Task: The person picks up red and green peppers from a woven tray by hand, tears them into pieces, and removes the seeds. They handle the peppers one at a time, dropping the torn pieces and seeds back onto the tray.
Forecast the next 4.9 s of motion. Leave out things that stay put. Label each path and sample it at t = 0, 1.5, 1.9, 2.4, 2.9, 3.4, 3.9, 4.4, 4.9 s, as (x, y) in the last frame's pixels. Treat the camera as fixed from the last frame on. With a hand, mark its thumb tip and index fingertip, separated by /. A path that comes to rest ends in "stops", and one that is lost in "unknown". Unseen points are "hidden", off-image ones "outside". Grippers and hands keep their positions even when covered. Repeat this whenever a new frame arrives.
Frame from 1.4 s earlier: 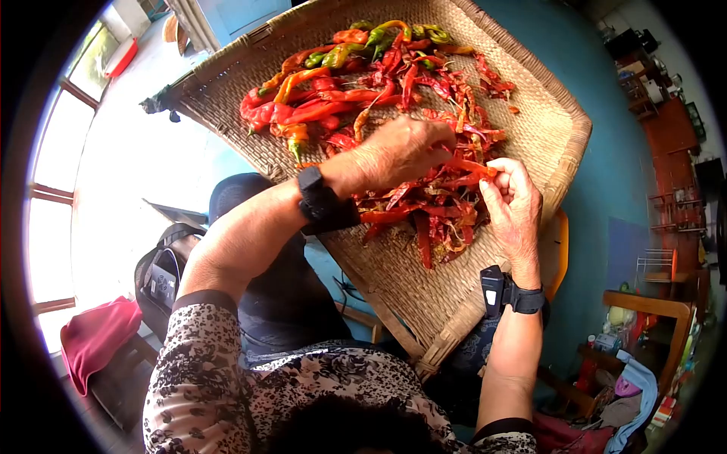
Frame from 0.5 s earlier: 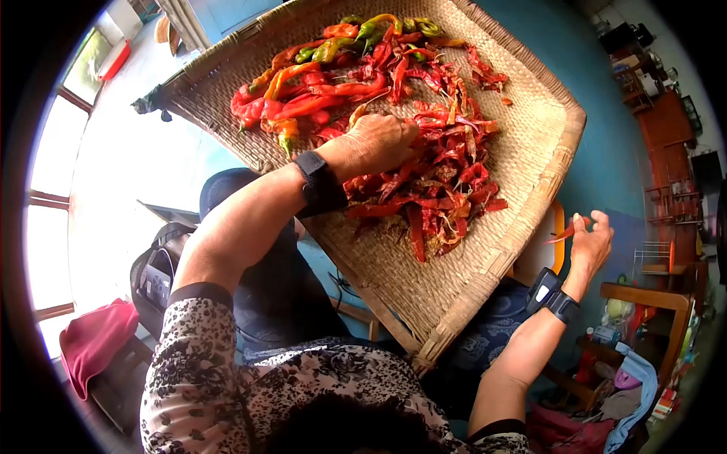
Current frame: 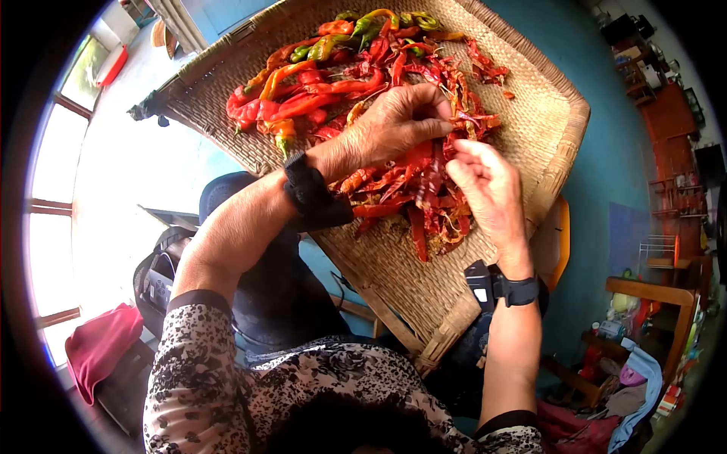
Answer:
pointed red pepper: hidden hidden hidden hidden (469, 160) (522, 166) hidden hidden hidden
left hand: (448, 125)/(447, 121) (408, 135)/(416, 127) (439, 142)/(444, 127) (432, 172)/(427, 153) (441, 167)/(445, 151) (413, 148)/(402, 133) (382, 155)/(393, 146) (449, 155)/(457, 137) (449, 167)/(473, 144)
right hand: (453, 158)/(457, 147) (506, 152)/(507, 142) (565, 178)/(575, 165) (530, 152)/(533, 142) (530, 174)/(539, 160) (536, 154)/(531, 151) (554, 180)/(564, 166) (453, 163)/(461, 147) (450, 153)/(449, 164)

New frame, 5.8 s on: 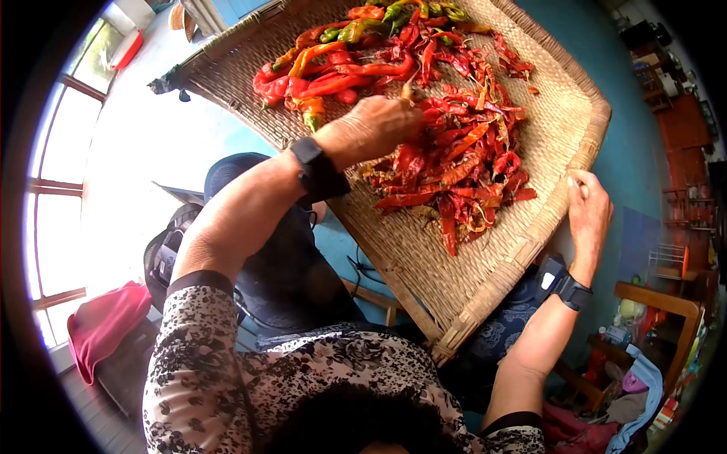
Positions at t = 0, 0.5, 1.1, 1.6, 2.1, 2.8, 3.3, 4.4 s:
orange-red pepper: (467, 141) (511, 139) (632, 203) hidden hidden hidden hidden hidden
slim orange pepper: hidden hidden hidden (491, 124) (571, 147) hidden hidden hidden
left hand: (401, 127)/(408, 120) (495, 143)/(489, 128) (375, 124)/(380, 108) (468, 126)/(466, 116) (476, 132)/(476, 123) (491, 121)/(492, 113) (450, 136)/(450, 123) (425, 122)/(415, 104)
right hand: (569, 178)/(578, 168) (484, 146)/(488, 133) (624, 194)/(626, 198) (562, 160)/(570, 143) (588, 148)/(592, 143) (474, 155)/(477, 162) (589, 193)/(601, 185) (619, 181)/(618, 189)

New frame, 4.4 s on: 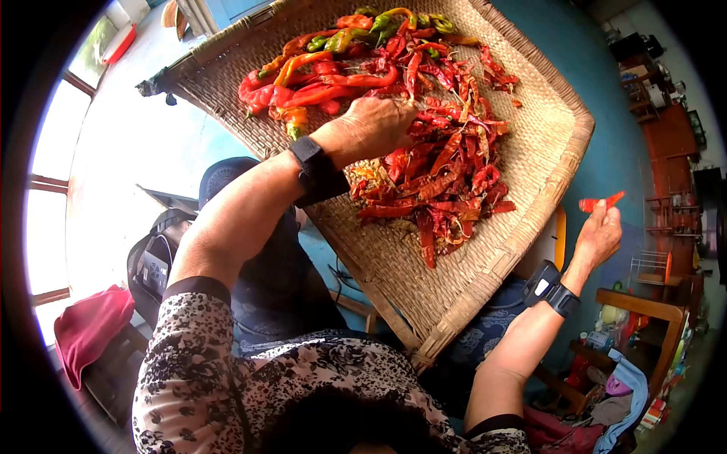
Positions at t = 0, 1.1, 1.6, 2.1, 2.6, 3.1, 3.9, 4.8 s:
long red pepper: hidden hidden (464, 140) (456, 178) (572, 210) hidden hidden hidden
left hand: (407, 135)/(398, 117) (412, 137)/(420, 109) (451, 126)/(447, 116) (471, 157)/(472, 148) (461, 125)/(462, 121) (475, 141)/(483, 133) (459, 156)/(465, 145) (421, 154)/(436, 142)
right hand: (599, 194)/(598, 201) (579, 192)/(584, 199) (503, 155)/(506, 147) (491, 151)/(484, 151) (582, 204)/(601, 204) (462, 158)/(469, 153) (499, 173)/(508, 149) (578, 198)/(591, 190)

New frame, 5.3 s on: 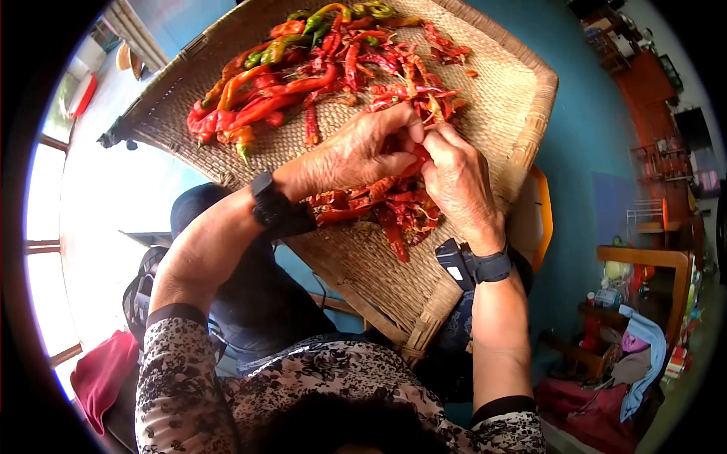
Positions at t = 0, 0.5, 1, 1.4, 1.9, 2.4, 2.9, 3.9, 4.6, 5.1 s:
small red pepper: (417, 159) (569, 181) hidden hidden hidden hidden hidden hidden hidden hidden
left hand: (412, 156)/(415, 138) (392, 172)/(403, 145) (416, 145)/(421, 133) (398, 140)/(401, 117) (394, 151)/(393, 129) (407, 157)/(408, 138) (399, 157)/(404, 146) (404, 126)/(409, 123) (415, 173)/(421, 143) (389, 160)/(399, 150)
right hand: (431, 154)/(424, 137) (572, 174)/(579, 170) (410, 155)/(420, 125) (536, 132)/(542, 122) (506, 146)/(510, 129) (421, 132)/(427, 133) (564, 168)/(573, 163) (570, 167)/(576, 169) (488, 130)/(492, 135) (545, 157)/(555, 148)

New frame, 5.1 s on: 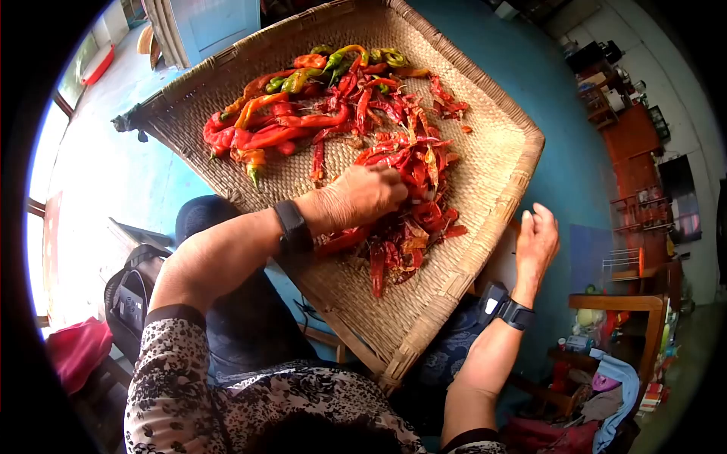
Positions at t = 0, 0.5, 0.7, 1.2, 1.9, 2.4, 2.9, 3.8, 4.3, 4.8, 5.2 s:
small red dried pepper: hidden (425, 194) (427, 203) (550, 225) hidden hidden hidden hidden hidden hidden hidden
dark red pepper with curved stem: hidden hidden hidden hidden (429, 199) (536, 204) (545, 229) hidden hidden hidden hidden
slim dark red pepper: hidden hidden hidden hidden hidden hidden hidden (423, 193) (523, 183) hidden hidden
left hand: (387, 204)/(396, 196) (420, 198)/(414, 193) (418, 198)/(413, 193) (413, 200)/(409, 195) (420, 211)/(417, 204) (424, 270)/(453, 244) (393, 202)/(400, 198) (415, 191)/(431, 189) (414, 185)/(416, 182) (426, 205)/(413, 204) (424, 213)/(412, 207)
right hand: (525, 212)/(534, 204) (415, 196)/(418, 182) (411, 204)/(419, 199) (545, 227)/(550, 228) (437, 186)/(442, 192) (548, 195)/(542, 199) (555, 215)/(559, 215) (419, 196)/(423, 185) (540, 194)/(539, 195) (454, 198)/(459, 185) (422, 192)/(427, 186)

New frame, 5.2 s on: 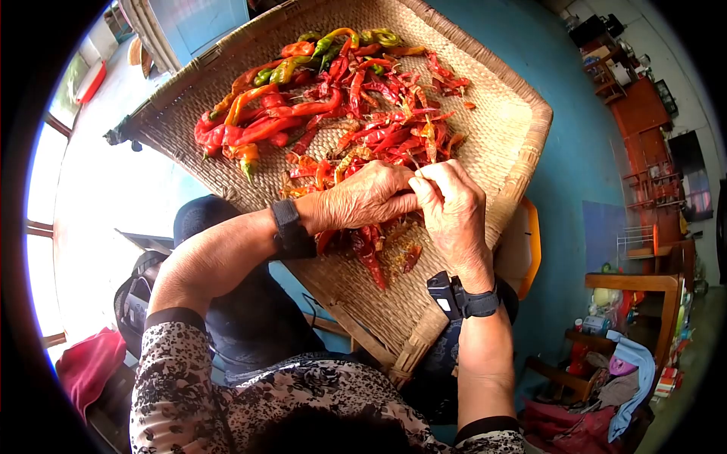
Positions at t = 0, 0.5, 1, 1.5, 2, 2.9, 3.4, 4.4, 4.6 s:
red pepper piece: hidden hidden hidden hidden (407, 171) (551, 211) hidden hidden hidden
thin orange-red pepper: hidden hidden hidden hidden hidden hidden (429, 181) (558, 180) hidden
left hand: (425, 196)/(413, 191) (414, 153)/(425, 153) (412, 159)/(427, 157) (395, 191)/(402, 170) (406, 180)/(410, 168) (394, 213)/(414, 187) (397, 205)/(412, 189) (412, 194)/(407, 187) (413, 197)/(411, 189)
right hand: (421, 173)/(426, 166) (553, 188)/(558, 186) (374, 203)/(374, 200) (559, 198)/(562, 201) (456, 178)/(462, 160) (565, 200)/(576, 199) (448, 187)/(450, 170) (559, 183)/(561, 184) (516, 181)/(520, 176)

